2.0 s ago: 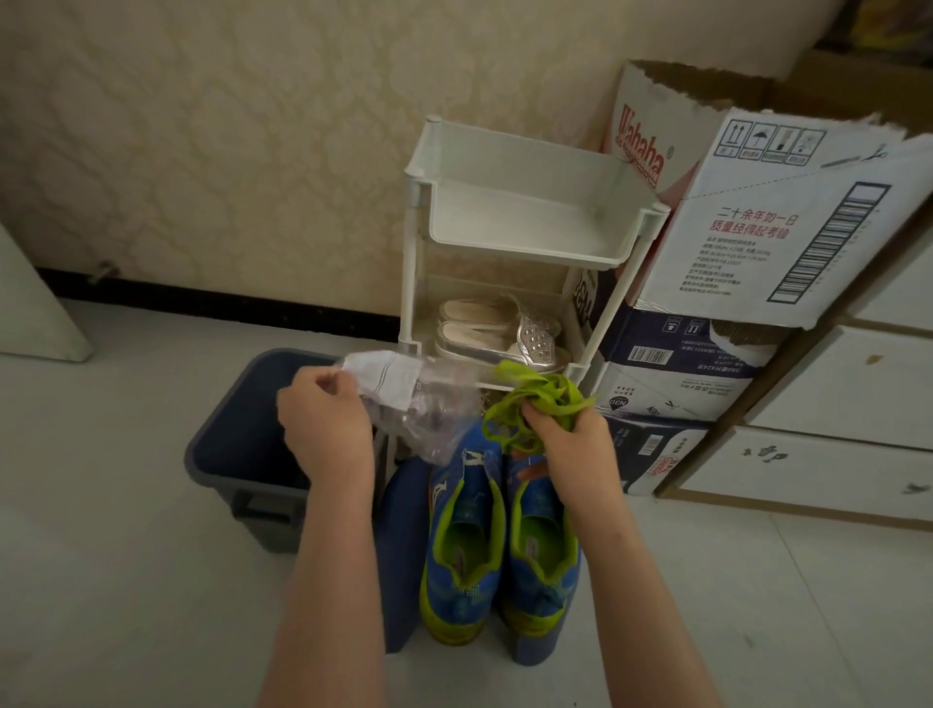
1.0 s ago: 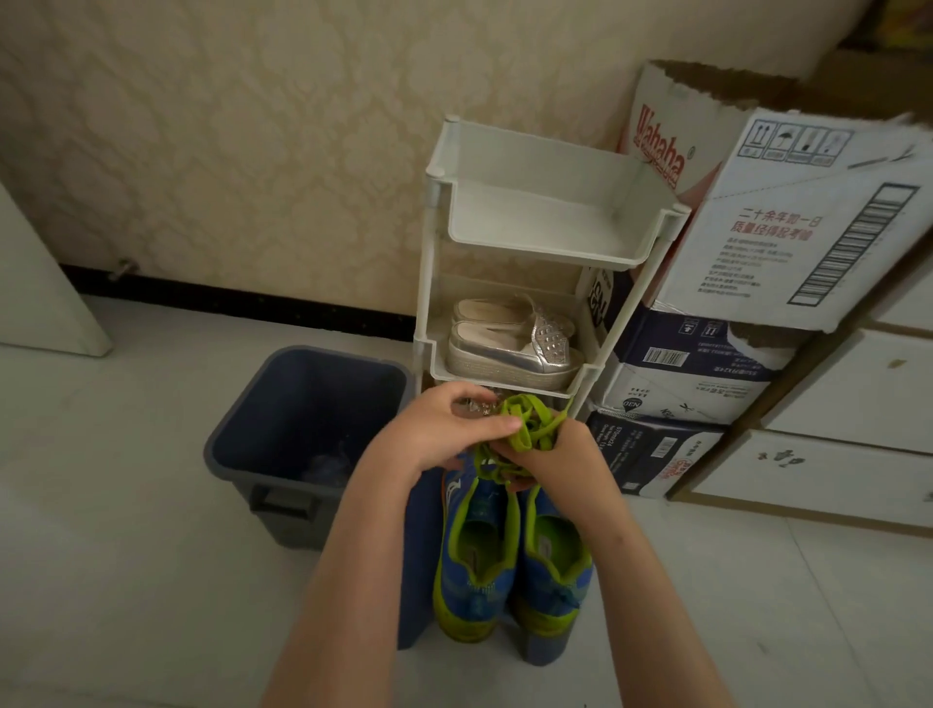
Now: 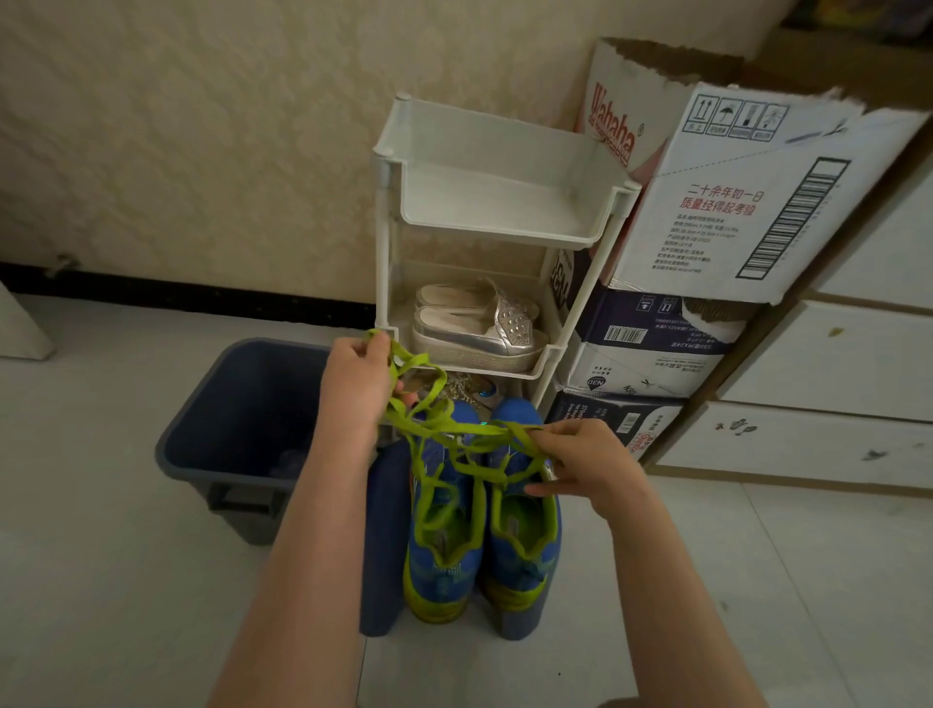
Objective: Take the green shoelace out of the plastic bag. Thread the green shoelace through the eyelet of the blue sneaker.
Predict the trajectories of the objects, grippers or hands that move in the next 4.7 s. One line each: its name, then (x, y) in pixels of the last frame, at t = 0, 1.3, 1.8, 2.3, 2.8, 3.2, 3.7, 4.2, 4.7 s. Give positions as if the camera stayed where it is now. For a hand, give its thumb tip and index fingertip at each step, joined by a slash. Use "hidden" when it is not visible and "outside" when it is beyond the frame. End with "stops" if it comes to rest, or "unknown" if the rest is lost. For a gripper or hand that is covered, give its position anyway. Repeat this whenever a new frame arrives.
green shoelace: (426, 412) (451, 511) (473, 498) stops
green shoelace: (496, 445) (550, 384) (532, 391) (532, 372) (519, 387) (572, 379) (616, 355) (530, 381) (575, 365)
left hand: (381, 330)/(385, 346) (471, 432)/(501, 375) (498, 364)/(515, 392) (479, 360)/(497, 300) (476, 357)/(497, 362) (465, 375)/(472, 348) (512, 463)/(516, 444) (518, 339)/(528, 337) (462, 423)/(465, 407)
right hand: (520, 441)/(526, 451) (568, 358)/(559, 362) (551, 390)/(531, 370) (543, 357)/(515, 359) (542, 385)/(515, 352) (570, 356)/(550, 357) (633, 323)/(616, 316) (535, 398)/(521, 366) (594, 343)/(586, 333)

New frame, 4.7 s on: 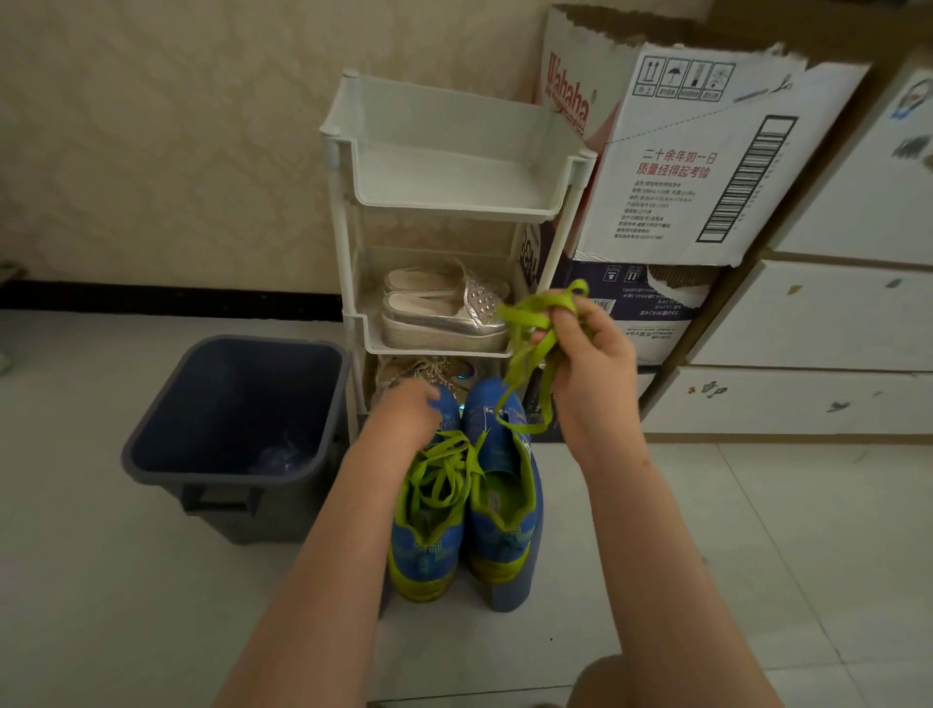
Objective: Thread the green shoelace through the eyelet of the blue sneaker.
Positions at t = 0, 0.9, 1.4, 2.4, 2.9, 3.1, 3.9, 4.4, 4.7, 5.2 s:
green shoelace: (443, 467) (430, 427) (420, 404) (491, 412) (444, 412) (440, 419) (439, 448) stops
green shoelace: (536, 336) (501, 490) (494, 480) stops
left hand: (435, 404)/(437, 388) (431, 390)/(439, 385) (439, 367)/(441, 346) (405, 399)/(409, 386) (438, 330)/(450, 333) (444, 345)/(449, 343) (412, 404)/(412, 401) (422, 421)/(428, 409) stops
right hand: (555, 312)/(544, 302) (483, 474)/(501, 476) (488, 384)/(486, 415) (578, 279)/(564, 274) (453, 360)/(445, 366) (459, 368)/(448, 371) (462, 406)/(460, 408) (462, 415)/(457, 414) (457, 418)/(453, 413) (459, 414)/(450, 405)

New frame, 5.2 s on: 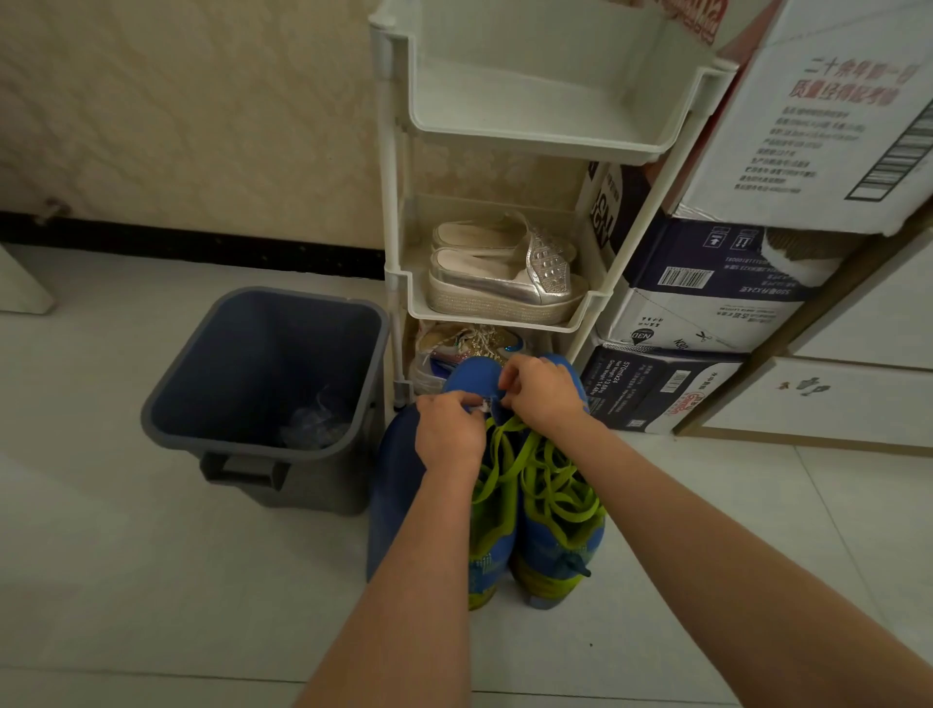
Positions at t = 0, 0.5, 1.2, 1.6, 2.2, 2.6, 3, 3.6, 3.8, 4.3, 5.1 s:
green shoelace: (500, 453) (500, 450) (507, 447) (510, 446) (491, 454) (486, 467) (485, 467) (484, 454) (485, 453) (479, 462) (491, 465)
left hand: (473, 402)/(476, 391) (470, 404)/(461, 380) (475, 397)/(473, 385) (475, 396)/(471, 391) (453, 392)/(446, 392) (480, 412)/(463, 387) (459, 403)/(456, 389) (473, 409)/(458, 394) (471, 409)/(458, 395) (461, 404)/(461, 393) (449, 390)/(451, 394)
right hand: (512, 396)/(502, 384) (513, 391)/(509, 389) (505, 390)/(503, 390) (505, 388)/(500, 391) (477, 390)/(476, 392) (486, 384)/(482, 385) (481, 388)/(477, 389) (477, 394)/(473, 397) (477, 393)/(475, 397) (488, 390)/(482, 395) (486, 398)/(469, 394)

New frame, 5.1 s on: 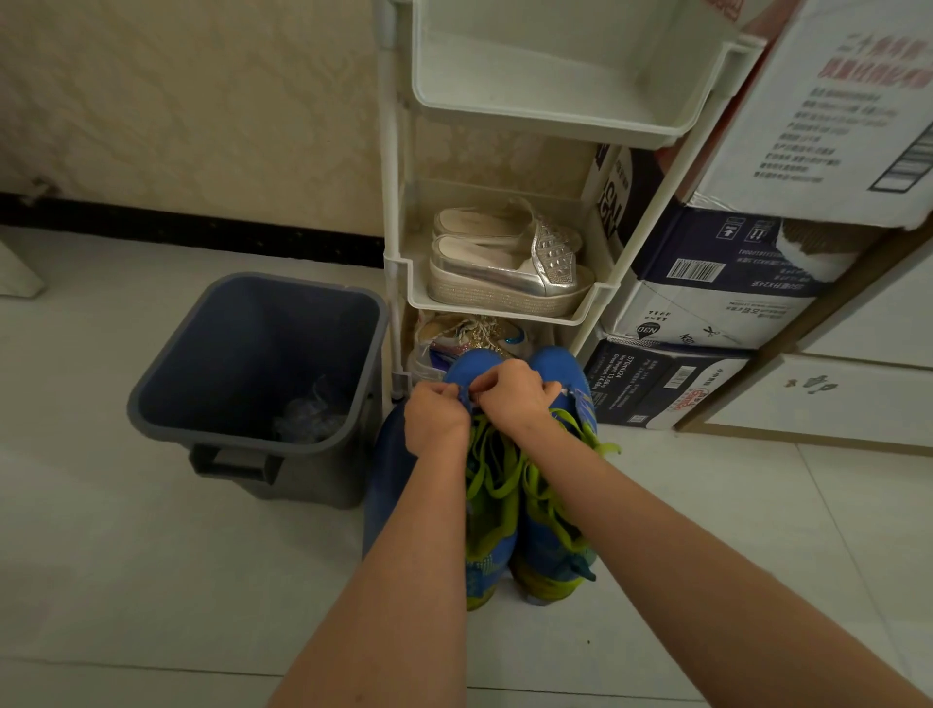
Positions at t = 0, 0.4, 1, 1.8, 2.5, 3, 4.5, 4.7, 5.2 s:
green shoelace: (491, 461) (491, 452) (487, 443) (483, 439) (482, 428) (479, 424) (486, 422) (499, 399) (506, 412)
left hand: (449, 383)/(451, 387) (426, 388)/(439, 392) (409, 357)/(440, 392) (437, 371)/(428, 393) (440, 379)/(436, 399) (402, 372)/(410, 391) (435, 389)/(448, 397) (431, 386)/(444, 395) (402, 379)/(400, 386)
right hand: (487, 392)/(469, 387) (483, 385)/(479, 381) (499, 369)/(504, 374) (489, 393)/(494, 392) (507, 380)/(508, 395) (503, 379)/(510, 394) (515, 371)/(515, 365) (558, 344)/(548, 346) (543, 343)/(546, 365)

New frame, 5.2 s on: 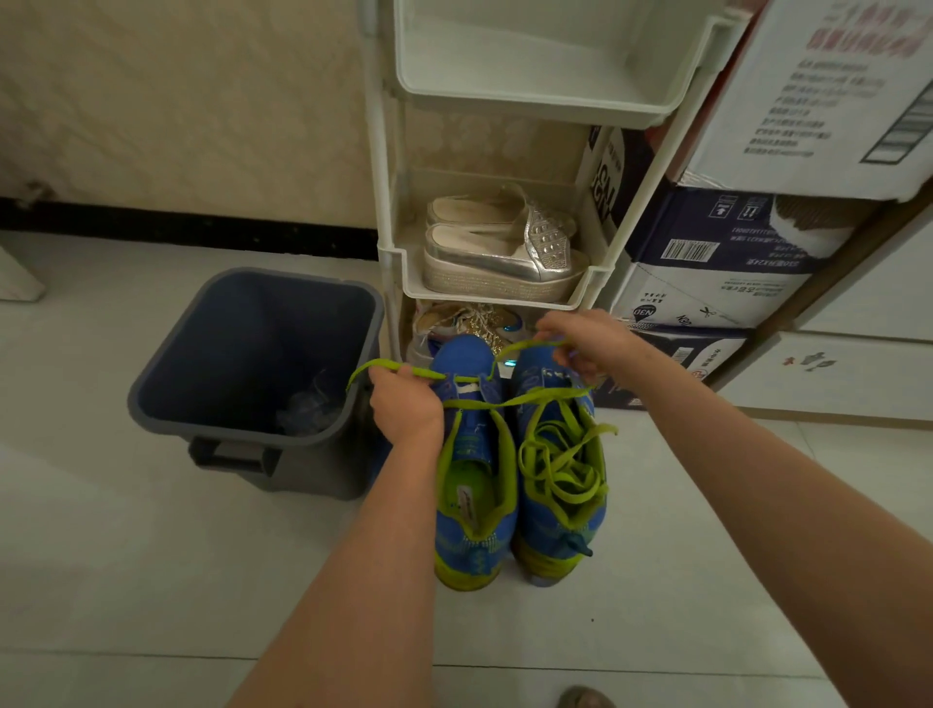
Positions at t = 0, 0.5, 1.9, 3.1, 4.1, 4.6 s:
green shoelace: (503, 397) (473, 399) (474, 402) (479, 401) (480, 399) (479, 378)
left hand: (400, 368)/(398, 376) (433, 357)/(422, 374) (421, 379)/(403, 385) (434, 364)/(432, 378) (412, 318)/(422, 323) (397, 202)/(413, 187)
right hand: (538, 328)/(541, 350) (493, 355)/(502, 360) (493, 366)/(506, 378) (504, 364)/(512, 377) (518, 299)/(502, 293) (517, 233)/(491, 207)

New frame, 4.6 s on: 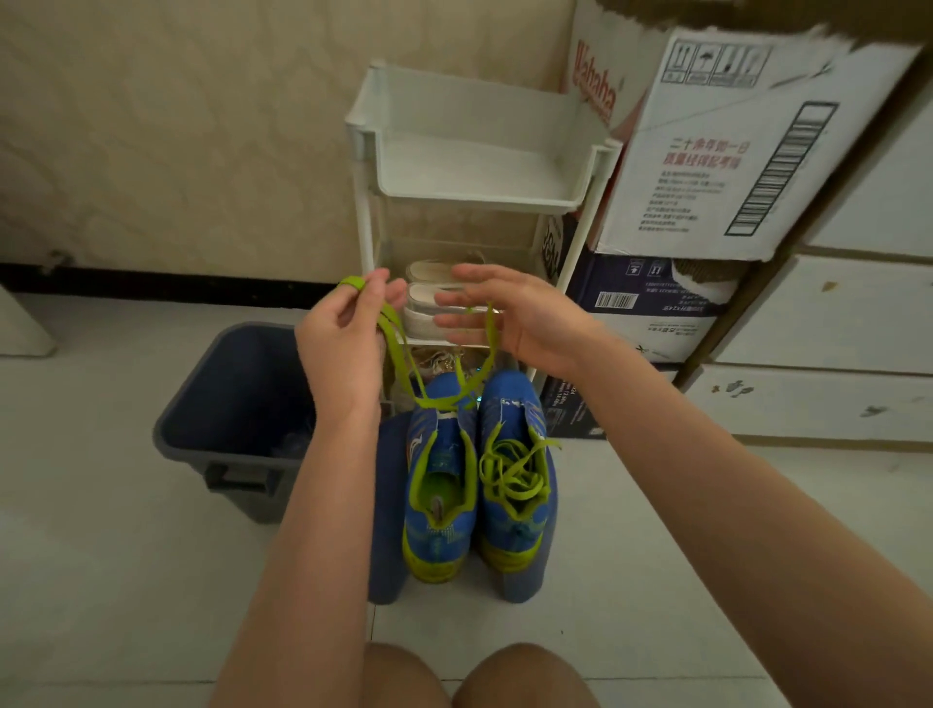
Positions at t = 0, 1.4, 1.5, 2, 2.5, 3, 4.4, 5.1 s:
green shoelace: (437, 397) (439, 431) (444, 424) (449, 440) (440, 434) (437, 436) (441, 429) (382, 349)
left hand: (377, 278)/(388, 268) (395, 384)/(397, 391) (409, 394)/(397, 390) (429, 404)/(417, 394) (397, 400)/(389, 399) (379, 411)/(402, 408) (407, 376)/(413, 370) (327, 134)/(378, 87)
right hand: (461, 295)/(444, 277) (523, 360)/(499, 354) (529, 365)/(508, 369) (492, 401)/(486, 397) (475, 397)/(485, 412) (474, 401)/(474, 404) (492, 375)/(479, 377) (481, 372)/(490, 397)

